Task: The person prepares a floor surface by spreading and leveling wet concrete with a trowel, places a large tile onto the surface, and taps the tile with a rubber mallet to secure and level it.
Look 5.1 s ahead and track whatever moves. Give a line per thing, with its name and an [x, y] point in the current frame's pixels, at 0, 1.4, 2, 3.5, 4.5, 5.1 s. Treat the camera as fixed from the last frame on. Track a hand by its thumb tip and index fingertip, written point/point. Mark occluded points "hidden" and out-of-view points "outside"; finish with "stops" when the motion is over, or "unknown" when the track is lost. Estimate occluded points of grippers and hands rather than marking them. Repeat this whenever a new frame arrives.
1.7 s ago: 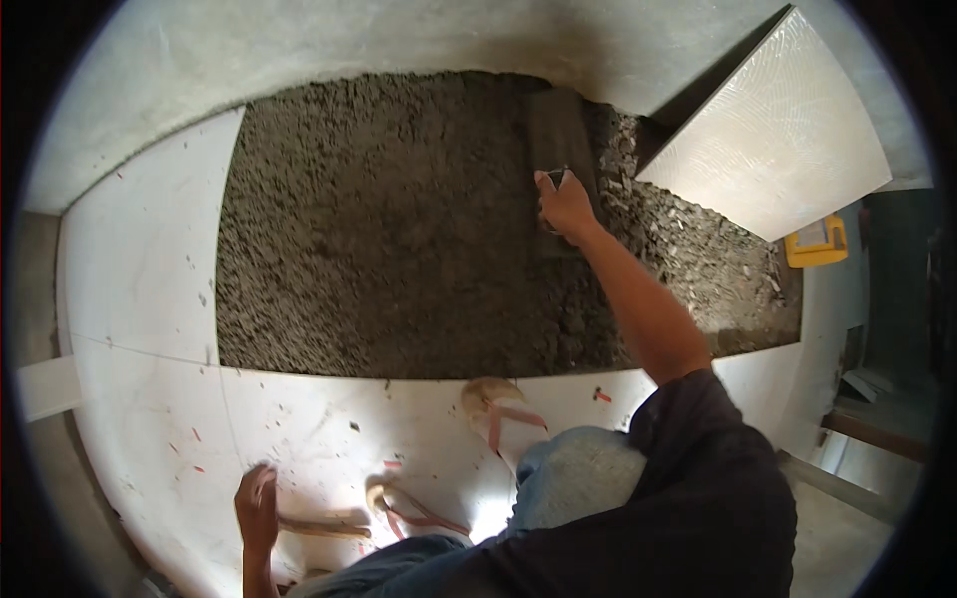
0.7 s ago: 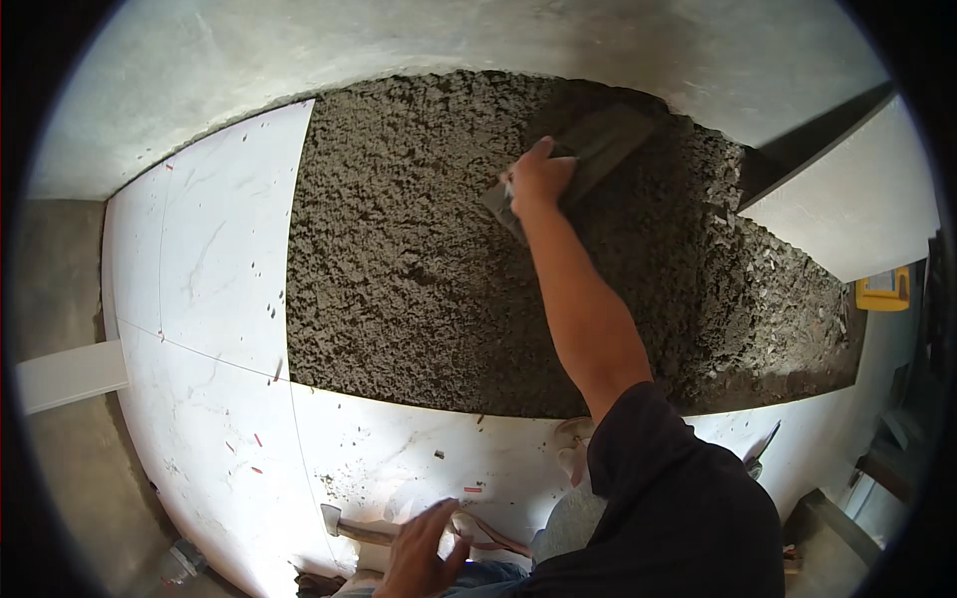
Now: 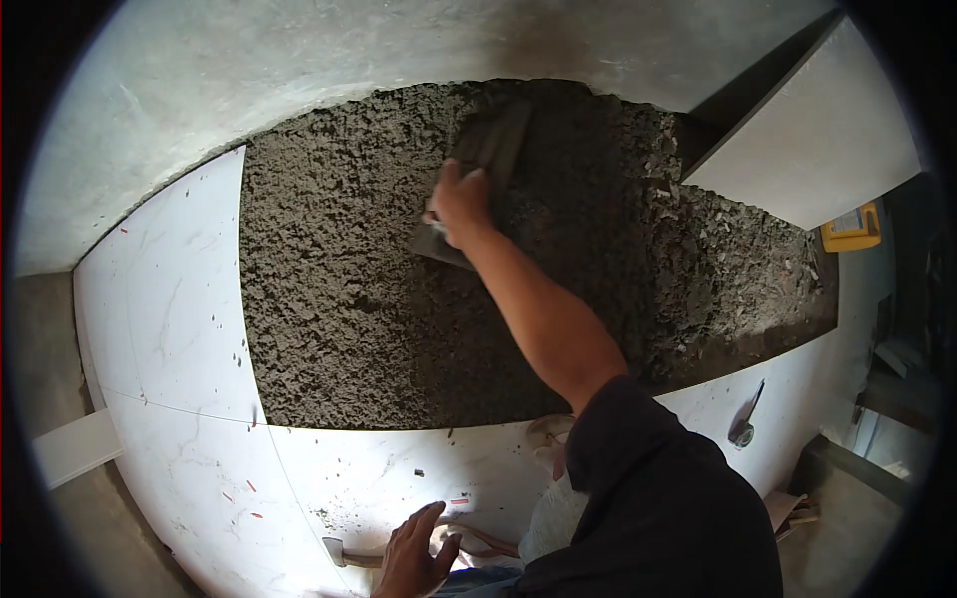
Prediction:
long notched steel trowel: [476, 182] [335, 198] [321, 107] [320, 190] [265, 233] [300, 352]
left hand: [459, 541]/[441, 508] [345, 486]/[322, 485] [295, 436]/[287, 457] unknown
right hand: [454, 157]/[455, 173] [303, 200]/[324, 199] [336, 139]/[340, 120] [304, 244]/[319, 237] [282, 269]/[288, 250] [322, 362]/[319, 343]

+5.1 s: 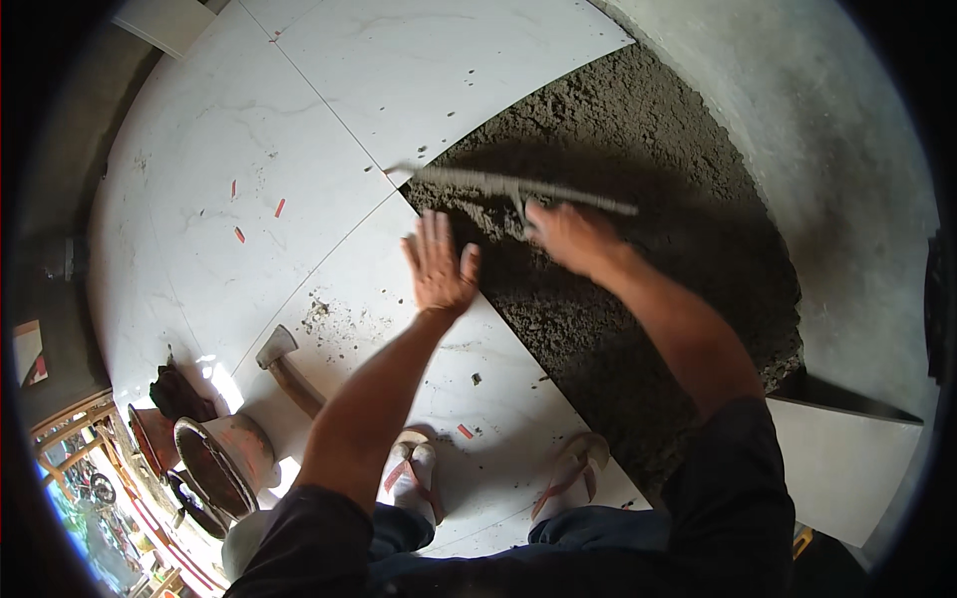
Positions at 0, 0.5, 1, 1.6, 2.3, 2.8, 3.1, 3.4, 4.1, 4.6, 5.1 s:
long notched steel trowel: [516, 188] [544, 253] [587, 231] [515, 364] [717, 392] [661, 159] [734, 270] [695, 192] [742, 325] [765, 346] [780, 387]
left hand: [478, 250]/[445, 215] [478, 398]/[439, 377] [577, 471]/[585, 434] [423, 482]/[436, 453] [366, 382]/[366, 355] [361, 387]/[353, 359] [357, 399]/[349, 375] [373, 377]/[368, 351] [399, 380]/[403, 339] [321, 535]/[312, 508] [325, 535]/[327, 505]
right hand: [526, 218]/[536, 204] [576, 272]/[573, 266] [623, 264]/[606, 246] [544, 390]/[526, 365] [709, 404]/[695, 395] [659, 171]/[643, 177] [729, 274]/[716, 273] [700, 207]/[689, 209] [742, 328]/[728, 324] [771, 365]/[757, 354] [778, 391]/[771, 384]

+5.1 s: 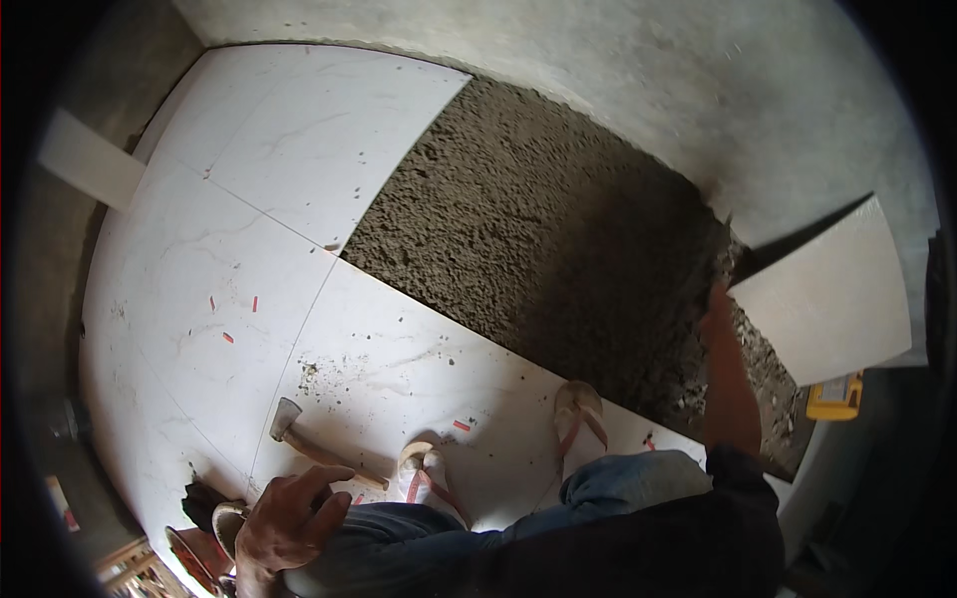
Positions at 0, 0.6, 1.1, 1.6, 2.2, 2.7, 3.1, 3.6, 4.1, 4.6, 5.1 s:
long notched steel trowel: [719, 266] [516, 132] [427, 155] [425, 224] [487, 276] [394, 242] [398, 301] [683, 331] [726, 360] [729, 356] [726, 328]
left hand: [347, 499]/[343, 472] [361, 317]/[332, 295] [352, 316]/[320, 304] [346, 285]/[321, 266] [335, 245]/[331, 240] [333, 249]/[330, 239] [327, 269]/[301, 246] [386, 269]/[353, 251] [416, 300]/[390, 269] [466, 484]/[477, 492] [368, 525]/[379, 509]
right hand: [718, 269]/[711, 270] [527, 126]/[548, 114] [433, 144]/[450, 140] [433, 218]/[454, 220] [498, 276]/[510, 278] [405, 227]/[427, 216] [418, 288]/[433, 273] [702, 328]/[711, 320] [741, 373]/[748, 380] [740, 379]/[749, 376] [721, 356]/[724, 359]

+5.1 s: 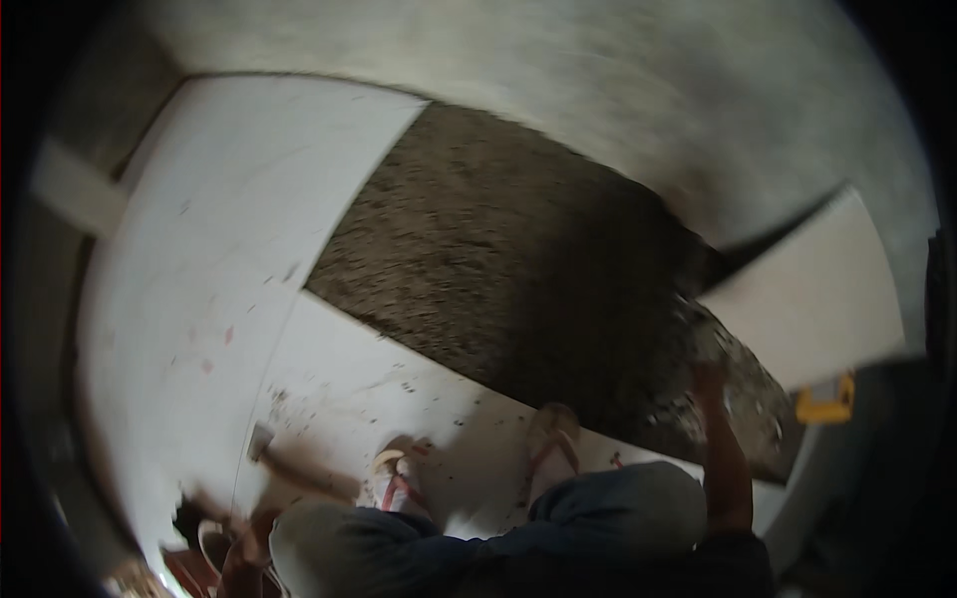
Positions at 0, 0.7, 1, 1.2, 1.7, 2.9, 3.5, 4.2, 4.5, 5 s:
long notched steel trowel: [700, 338] [717, 385] stops
large white marble-look tile: [815, 292] [815, 292] [815, 292] [830, 295] [836, 303] [759, 437] [740, 453] [559, 322] [492, 272] [477, 245]
left hand: [322, 540]/[336, 527] [402, 326]/[419, 318] [645, 256]/[654, 223] [746, 274]/[736, 248] [773, 279]/[758, 267] [743, 366]/[732, 368] [712, 388]/[706, 383] [431, 261]/[437, 251] [366, 232]/[367, 217] [355, 208]/[355, 193]
right hand: [695, 367]/[699, 369] [729, 454]/[725, 456] [837, 291]/[854, 284] [866, 246]/[880, 242] [868, 249]/[879, 245] [829, 462]/[837, 474] [815, 518]/[812, 533] [743, 437]/[737, 469] [653, 391]/[636, 420] [615, 347]/[598, 376]

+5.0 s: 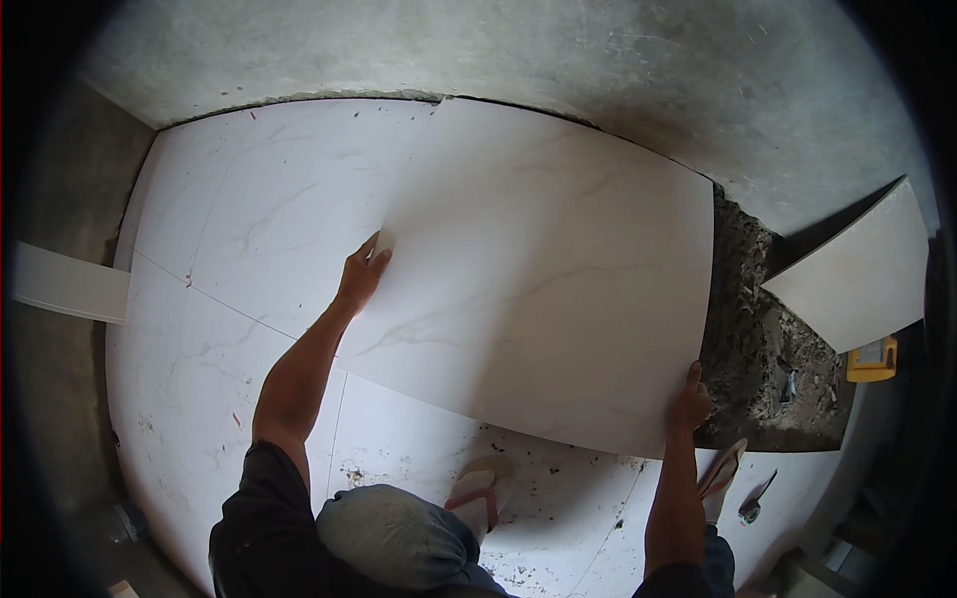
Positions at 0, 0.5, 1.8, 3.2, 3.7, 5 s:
large white marble-look tile: [538, 269] [531, 267] [526, 281] [539, 278] [543, 294] [537, 268]
left hand: [389, 253]/[383, 233] [390, 250]/[377, 232] [365, 342]/[354, 335] [564, 448]/[554, 410] [426, 391]/[422, 379] [458, 370]/[462, 331]
right hand: [698, 362]/[680, 389] [683, 351]/[673, 377] [682, 345]/[676, 365] [700, 340]/[697, 363] [683, 347]/[676, 369] [518, 373]/[554, 344]

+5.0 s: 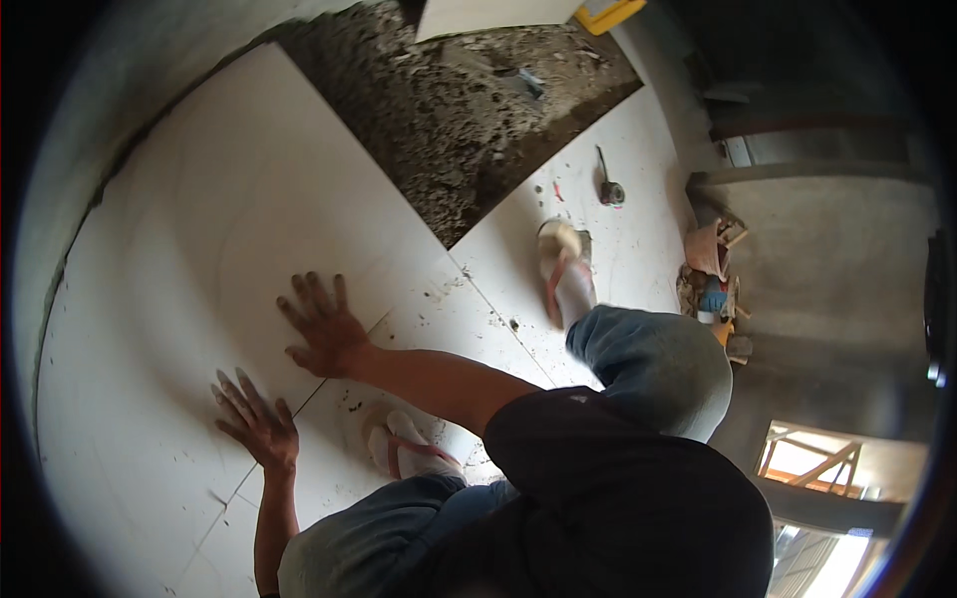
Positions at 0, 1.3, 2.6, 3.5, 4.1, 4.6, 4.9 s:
hatchet with wooden handle: hidden [424, 545] [424, 545] [352, 559] [305, 563] [529, 95] [596, 70]
rubber mallet: hidden hidden [527, 489] hidden hidden [290, 507] [254, 523]
left hand: [272, 400]/[235, 380] outside [521, 480]/[534, 503] [351, 565]/[328, 557] [325, 547]/[300, 538] [290, 514]/[259, 502] [271, 513]/[233, 496]
right hand: [294, 350]/[285, 297] [579, 151]/[567, 138] [218, 456]/[199, 441] [401, 534]/[395, 528] [352, 527]/[338, 523] [486, 128]/[493, 137] [566, 67]/[559, 78]

